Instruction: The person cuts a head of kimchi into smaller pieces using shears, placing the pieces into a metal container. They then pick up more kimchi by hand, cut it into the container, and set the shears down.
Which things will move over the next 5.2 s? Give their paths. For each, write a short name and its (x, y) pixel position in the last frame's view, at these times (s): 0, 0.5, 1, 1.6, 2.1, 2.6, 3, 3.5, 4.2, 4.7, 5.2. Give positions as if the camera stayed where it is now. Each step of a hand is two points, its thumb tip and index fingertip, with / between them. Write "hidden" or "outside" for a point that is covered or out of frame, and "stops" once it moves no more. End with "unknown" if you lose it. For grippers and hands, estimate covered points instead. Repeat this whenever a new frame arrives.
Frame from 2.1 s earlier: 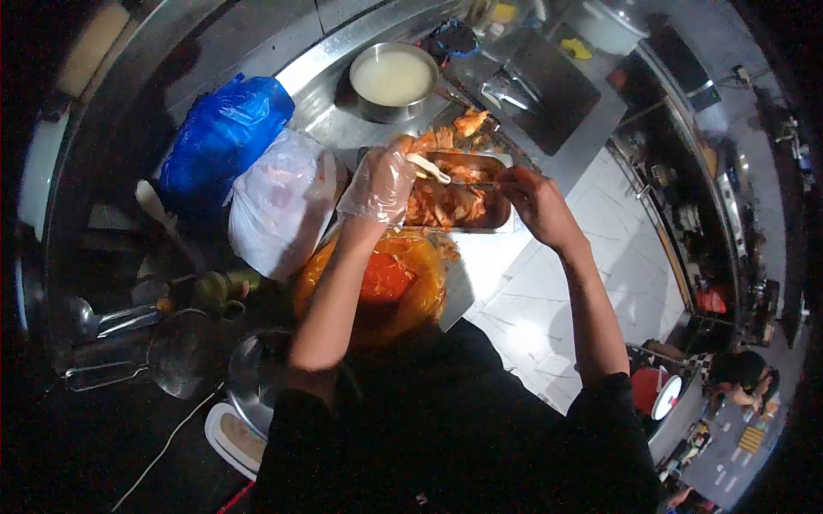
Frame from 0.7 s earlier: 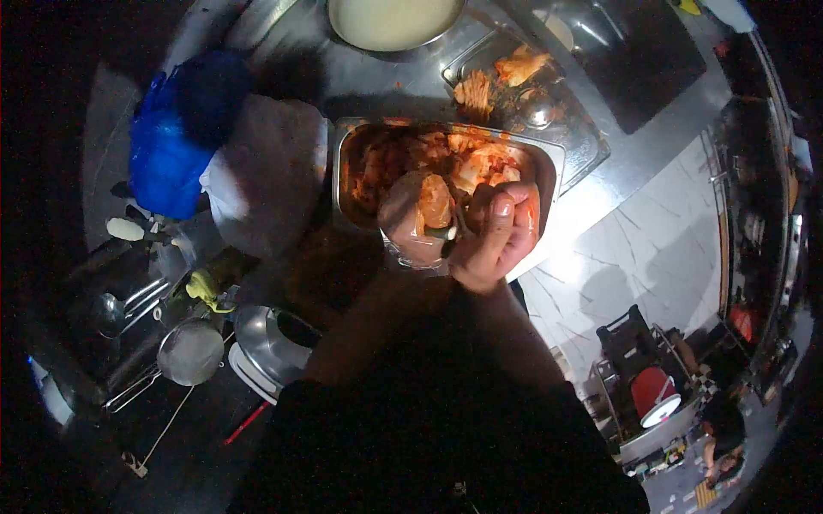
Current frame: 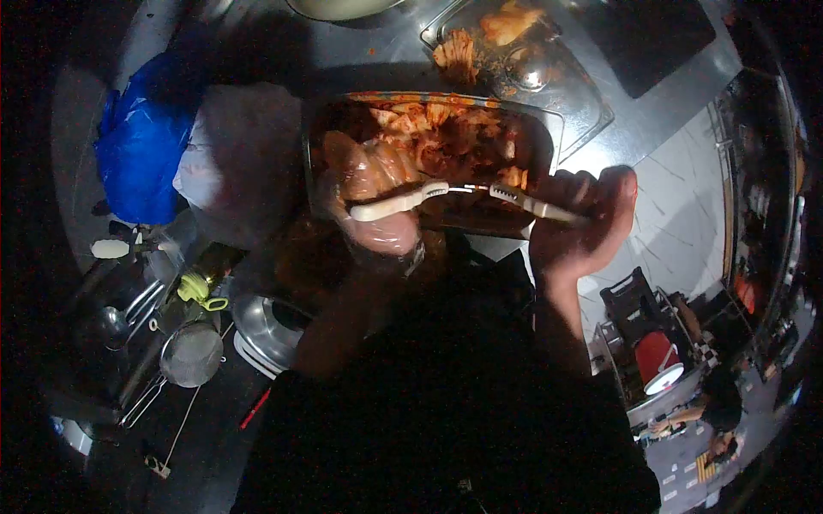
kitchen shears with cream handles: (468, 189) (483, 194) (486, 213) (393, 210) (387, 181) (376, 178) (376, 150) (407, 139) (515, 165) (543, 166) (513, 182)
left hand: (393, 170)/(409, 166) (442, 187)/(453, 182) (471, 211)/(469, 184) (398, 190)/(390, 164) (330, 168)/(337, 143) (289, 162)/(302, 138) (337, 126)/(349, 126) (399, 119)/(403, 113) (419, 110)/(430, 115) (508, 135)/(507, 116) (458, 146)/(459, 133)
right hand: (627, 184)/(589, 186) (582, 166)/(554, 178) (524, 198)/(513, 191) (417, 178)/(413, 168) (450, 154)/(430, 168) (525, 142)/(494, 158) (406, 111)/(401, 128) (440, 116)/(427, 124) (648, 152)/(617, 158) (602, 139)/(571, 140) (601, 156)/(575, 160)

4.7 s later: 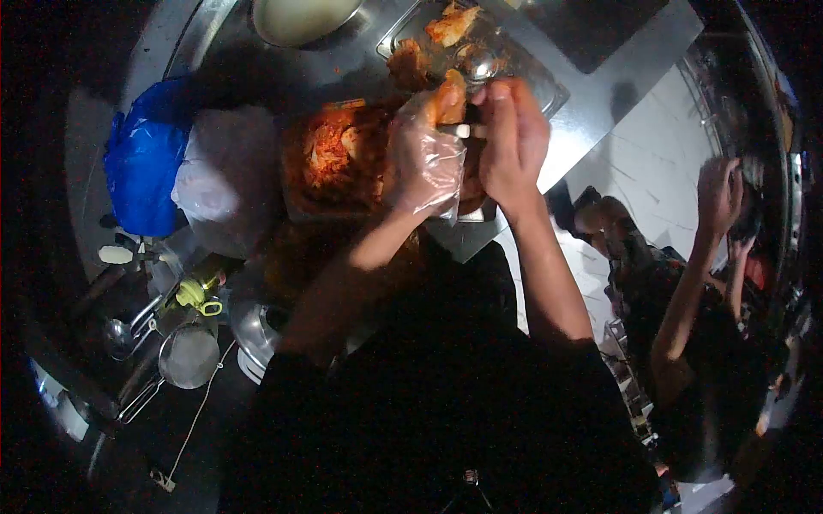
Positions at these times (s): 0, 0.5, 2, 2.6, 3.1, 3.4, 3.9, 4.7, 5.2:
kitchen shears with cream handles: (468, 131) (449, 154) (426, 204) (418, 223) (414, 234) (356, 250) (285, 291) (282, 332) (318, 352)
left hand: (435, 112)/(434, 97) (402, 134)/(403, 124) (369, 179)/(354, 151) (489, 297)/(493, 282) (345, 277)/(365, 259) (334, 247)/(340, 227) (284, 296)/(288, 280) (273, 329)/(287, 312) (317, 362)/(326, 345)
right hand: (507, 88)/(486, 100) (515, 107)/(495, 119) (527, 161)/(518, 152) (478, 277)/(472, 242) (440, 269)/(443, 227) (409, 293)/(401, 282) (420, 236)/(422, 218) outside (489, 271)/(473, 257)

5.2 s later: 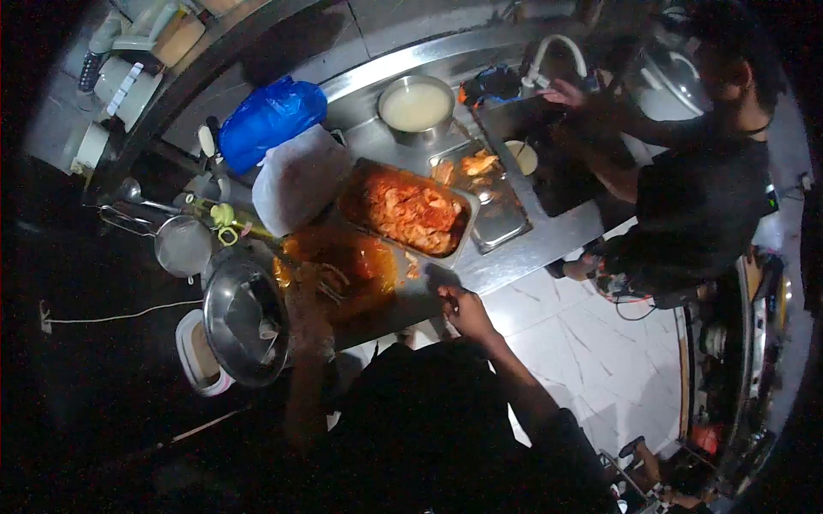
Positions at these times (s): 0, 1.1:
kitchen shears with cream handles: (312, 271) (326, 282)
left hand: (308, 275)/(319, 272) (326, 289)/(329, 280)
right hand: (440, 297)/(433, 285) (417, 286)/(410, 270)

